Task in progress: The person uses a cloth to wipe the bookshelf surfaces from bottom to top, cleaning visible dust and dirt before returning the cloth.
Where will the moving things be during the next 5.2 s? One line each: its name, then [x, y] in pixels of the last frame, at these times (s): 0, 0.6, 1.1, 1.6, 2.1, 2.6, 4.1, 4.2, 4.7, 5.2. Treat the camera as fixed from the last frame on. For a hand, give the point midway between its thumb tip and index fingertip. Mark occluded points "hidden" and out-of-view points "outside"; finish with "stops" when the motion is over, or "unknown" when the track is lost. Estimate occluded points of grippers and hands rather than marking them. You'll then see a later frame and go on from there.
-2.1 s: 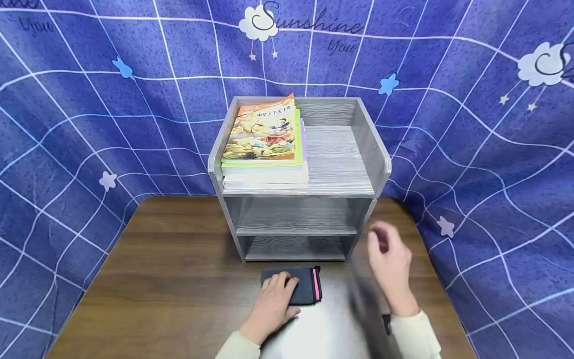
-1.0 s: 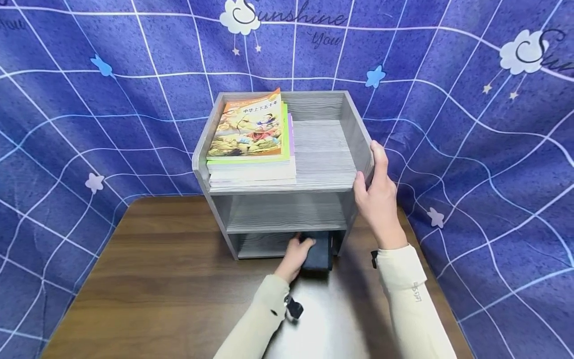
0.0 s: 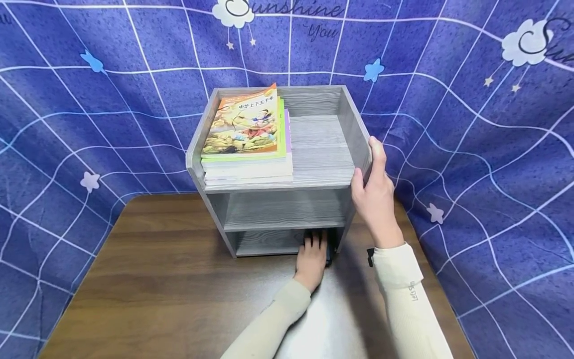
dark folded cloth with pink stripe: [317, 246] [322, 244] [323, 242] [324, 241] [326, 243] [324, 243] [293, 249] [289, 249] [267, 249] [250, 249]
left hand: [317, 240] [319, 241] [320, 246] [322, 240] [327, 244] [324, 237] [290, 245] [286, 245] [264, 247] [247, 248]

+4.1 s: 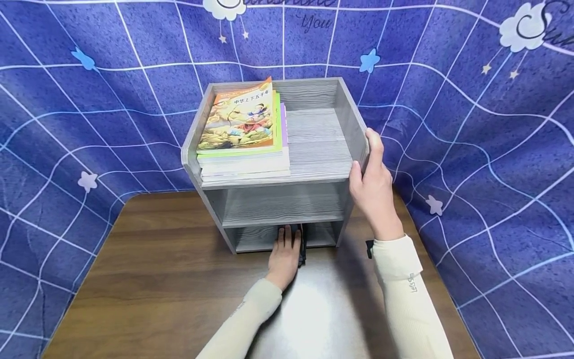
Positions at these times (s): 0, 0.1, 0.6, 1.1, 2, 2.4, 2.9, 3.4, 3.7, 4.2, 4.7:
dark folded cloth with pink stripe: [292, 243] [289, 244] [267, 244] [249, 245] [319, 236] [324, 238] [321, 238] [302, 241] [286, 241] [252, 242] [251, 241]
left hand: [290, 240] [286, 240] [264, 243] [247, 244] [316, 237] [325, 236] [320, 232] [299, 235] [283, 236] [250, 236] [250, 238]

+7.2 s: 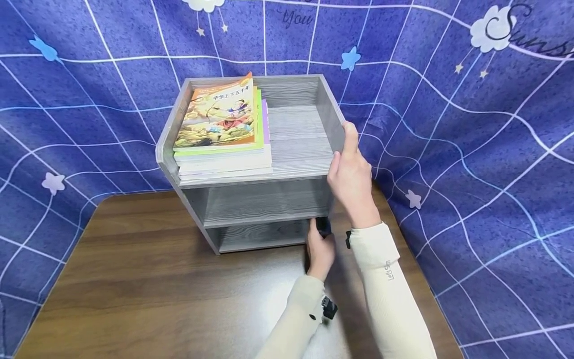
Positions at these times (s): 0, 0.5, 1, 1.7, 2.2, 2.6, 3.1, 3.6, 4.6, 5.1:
dark folded cloth with pink stripe: [322, 227] [316, 230] [317, 231] [320, 226] [312, 230] [312, 227] [310, 226] [288, 229] [227, 236] [279, 233]
left hand: [318, 225] [309, 227] [309, 232] [317, 223] [306, 223] [307, 216] [303, 217] [278, 223] [217, 228] [272, 227]

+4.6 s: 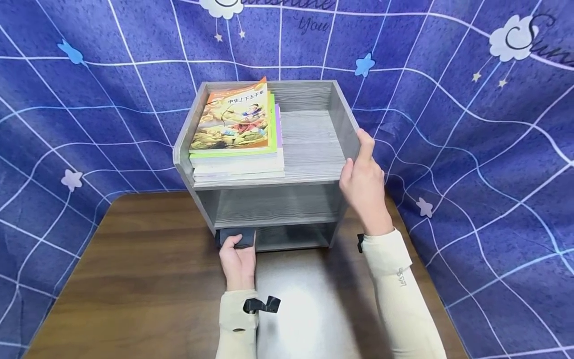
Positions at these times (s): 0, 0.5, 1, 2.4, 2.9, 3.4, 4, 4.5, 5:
dark folded cloth with pink stripe: [237, 237] [288, 237] [312, 232] [317, 230] [281, 232] [264, 236] [245, 242] [250, 250] [248, 251]
left hand: [227, 230] [281, 230] [304, 218] [307, 219] [273, 225] unknown

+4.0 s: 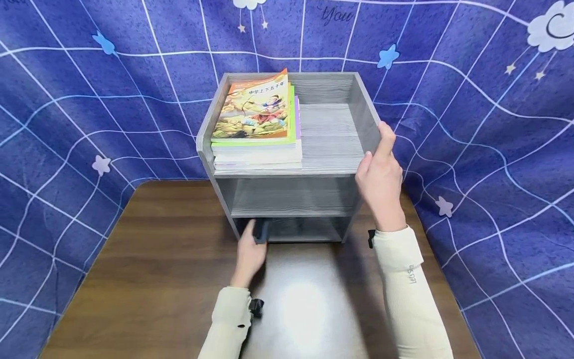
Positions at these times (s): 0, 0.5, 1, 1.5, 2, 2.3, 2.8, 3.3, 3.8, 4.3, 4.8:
dark folded cloth with pink stripe: [260, 230] [265, 239] [264, 239] [264, 239] [264, 239] [264, 234] [271, 232] [249, 229] [236, 229] stops
left hand: [254, 229] [268, 241] [202, 180] [203, 137] stops
right hand: [369, 138] [368, 139] [368, 139] [367, 140] [273, 223] [244, 246] [259, 235] [240, 225] [226, 226] [230, 229] [236, 228]

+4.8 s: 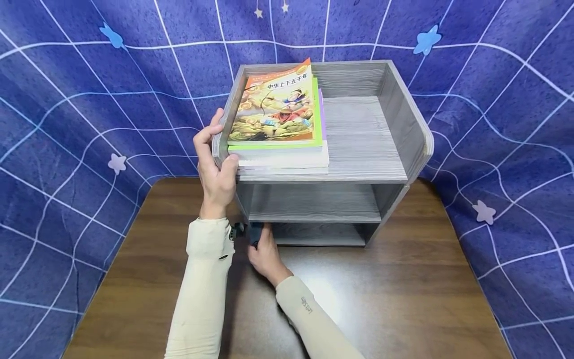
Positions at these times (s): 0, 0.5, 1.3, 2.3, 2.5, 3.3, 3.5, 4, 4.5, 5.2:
dark folded cloth with pink stripe: [257, 234] [262, 232] [255, 232] [263, 232] [264, 232] [255, 233] [257, 235] [261, 237] [271, 238] [274, 253]
right hand: [253, 231] [256, 228] [247, 233] [256, 232] [255, 229] [249, 231] [254, 232] [257, 238] [265, 237] [272, 251]

